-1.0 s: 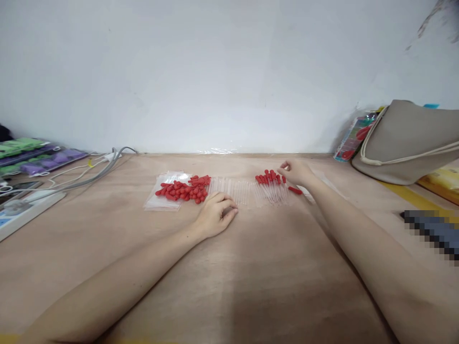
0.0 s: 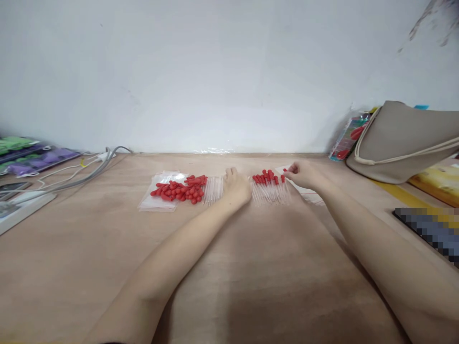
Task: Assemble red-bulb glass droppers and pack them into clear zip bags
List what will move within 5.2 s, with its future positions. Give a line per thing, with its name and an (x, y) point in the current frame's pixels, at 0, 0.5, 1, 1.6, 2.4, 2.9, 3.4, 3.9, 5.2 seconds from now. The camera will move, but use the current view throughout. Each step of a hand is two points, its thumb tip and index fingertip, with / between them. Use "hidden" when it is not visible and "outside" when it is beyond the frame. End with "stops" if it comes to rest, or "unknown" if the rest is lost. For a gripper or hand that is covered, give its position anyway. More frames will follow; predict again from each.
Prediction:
red rubber bulb: (289, 170) (252, 202) (249, 209) (248, 209) (254, 204) (251, 211) (252, 200) (269, 162) hidden
clear glass dropper tube: hidden (228, 205) (235, 206) (236, 209) (237, 207) (236, 211) (236, 204) hidden hidden
left hand: (250, 183)/(244, 184) (221, 208)/(228, 204) (226, 211)/(235, 207) (223, 212)/(237, 209) (230, 211)/(233, 207) (231, 213)/(235, 210) (231, 211)/(235, 209) (233, 213)/(237, 207) (248, 189)/(241, 188)
right hand: (285, 175)/(288, 177) (252, 206)/(244, 202) (247, 213)/(239, 208) (247, 213)/(242, 212) (249, 208)/(245, 206) (246, 215)/(242, 213) (244, 207)/(242, 200) (262, 161)/(264, 162) (283, 185)/(286, 180)

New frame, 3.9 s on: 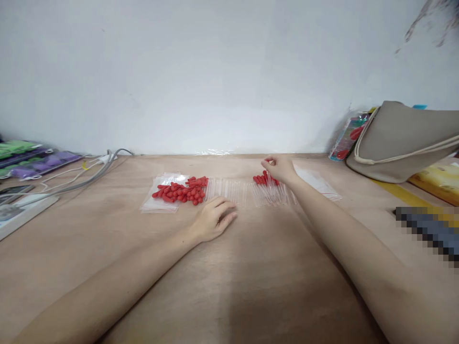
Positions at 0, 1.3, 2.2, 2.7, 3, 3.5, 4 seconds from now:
red rubber bulb: hidden hidden hidden hidden hidden (192, 176) (222, 184)
clear glass dropper tube: hidden hidden hidden hidden (269, 178) (246, 199) (246, 202)
left hand: (235, 214)/(238, 208) (249, 190)/(242, 189) (226, 189)/(219, 188) (199, 179)/(195, 179) (198, 182)/(196, 182) (191, 178)/(195, 178) (225, 191)/(227, 183)
right hand: (262, 162)/(264, 163) (284, 186)/(287, 181) (286, 190)/(290, 183) (282, 182)/(282, 186) (272, 184)/(273, 190) (246, 204)/(248, 208) (249, 206)/(246, 206)

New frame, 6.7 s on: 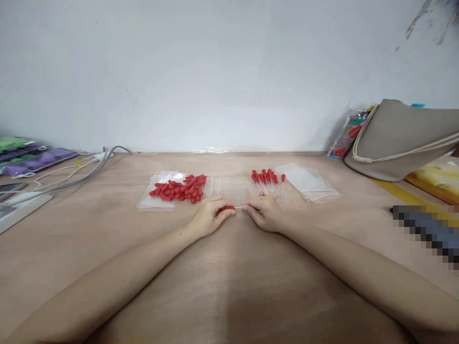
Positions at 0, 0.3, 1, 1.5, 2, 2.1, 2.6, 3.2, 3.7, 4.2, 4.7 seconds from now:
red rubber bulb: (227, 207) (228, 210) (265, 164) (282, 177) (281, 177) (281, 177) hidden hidden hidden hidden hidden
clear glass dropper tube: (241, 207) (241, 210) (271, 176) hidden hidden hidden hidden hidden hidden hidden hidden
red rubber bulb: hidden hidden hidden hidden hidden hidden hidden hidden (198, 175) (227, 207) (225, 207)
clear glass dropper tube: hidden hidden hidden hidden hidden hidden (286, 184) (242, 195) (244, 199) (243, 202) (238, 207)
left hand: (234, 211)/(236, 211) (235, 212)/(238, 211) (231, 208)/(233, 199) (230, 209)/(232, 207) (230, 210)/(232, 209) (230, 210)/(232, 209) (220, 197)/(219, 195) (203, 176)/(203, 175) (200, 177)/(200, 173) (232, 213)/(224, 210) (232, 211)/(234, 206)
right hand: (245, 207)/(247, 214) (243, 208)/(245, 217) (266, 174)/(274, 181) (280, 177)/(286, 181) (282, 188)/(284, 189) (281, 188)/(283, 189) (287, 186)/(288, 187) (245, 198)/(240, 194) (247, 203)/(243, 200) (244, 206)/(244, 206) (242, 211)/(236, 208)

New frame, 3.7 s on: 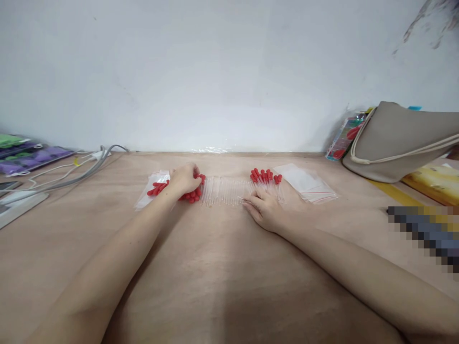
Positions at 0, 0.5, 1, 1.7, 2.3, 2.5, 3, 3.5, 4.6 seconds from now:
red rubber bulb: (196, 175) (225, 207) (224, 207) (228, 217) (222, 209) (224, 212) (224, 215) (229, 208) (280, 179)
clear glass dropper tube: (243, 200) (241, 202) (237, 207) (238, 214) (237, 208) (238, 212) (238, 212) (244, 211) hidden
left hand: (199, 177)/(199, 173) (230, 213)/(223, 210) (230, 211)/(233, 206) (231, 217)/(236, 216) (230, 212)/(230, 209) (230, 215)/(232, 214) (232, 217)/(233, 215) (230, 214)/(230, 199) (229, 215)/(233, 212)
right hand: (246, 204)/(242, 201) (243, 206)/(243, 206) (241, 211)/(235, 208) (243, 214)/(237, 213) (245, 210)/(243, 213) (245, 211)/(244, 216) (239, 212)/(242, 221) (243, 209)/(247, 217) (274, 188)/(280, 189)

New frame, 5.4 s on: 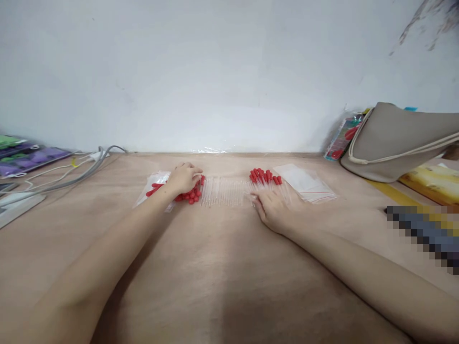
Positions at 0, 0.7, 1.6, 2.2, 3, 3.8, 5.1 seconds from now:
red rubber bulb: hidden (191, 170) (225, 208) (225, 218) (236, 197) (279, 180) hidden
clear glass dropper tube: (253, 196) (246, 200) (238, 210) (239, 217) (249, 203) (288, 188) hidden
left hand: (200, 176)/(202, 174) (200, 177)/(200, 172) (230, 212)/(231, 209) (233, 222)/(234, 219) (228, 213)/(227, 197) (229, 217)/(231, 211) (201, 178)/(196, 179)
right hand: (256, 198)/(251, 193) (251, 203)/(246, 201) (243, 213)/(237, 212) (242, 217)/(241, 219) (249, 199)/(249, 206) (285, 184)/(290, 187) (250, 208)/(246, 205)

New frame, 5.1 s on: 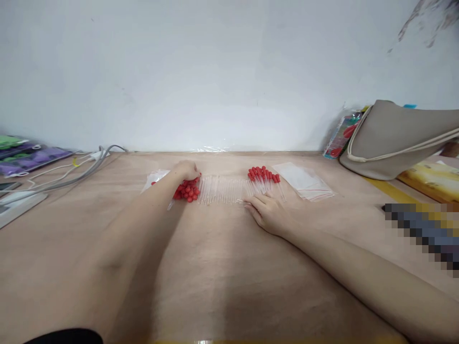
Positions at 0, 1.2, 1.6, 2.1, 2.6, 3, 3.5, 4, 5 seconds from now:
red rubber bulb: (196, 176) (221, 213) (222, 215) (220, 212) (219, 215) (222, 212) (275, 174) (280, 177) hidden
clear glass dropper tube: (244, 202) (234, 213) (235, 214) (236, 212) (233, 214) (236, 216) (284, 182) hidden hidden
left hand: (201, 177)/(195, 178) (224, 215)/(228, 213) (225, 217)/(229, 216) (225, 216)/(226, 213) (225, 217)/(227, 216) (225, 216)/(227, 206) (222, 216)/(226, 208) (223, 217)/(227, 212) (223, 217)/(227, 213)
right hand: (248, 206)/(244, 203) (240, 214)/(233, 213) (240, 215)/(233, 214) (245, 213)/(243, 215) (239, 212)/(243, 221) (241, 215)/(247, 223) (280, 179)/(280, 180) (273, 182)/(276, 180) (272, 187)/(273, 187)

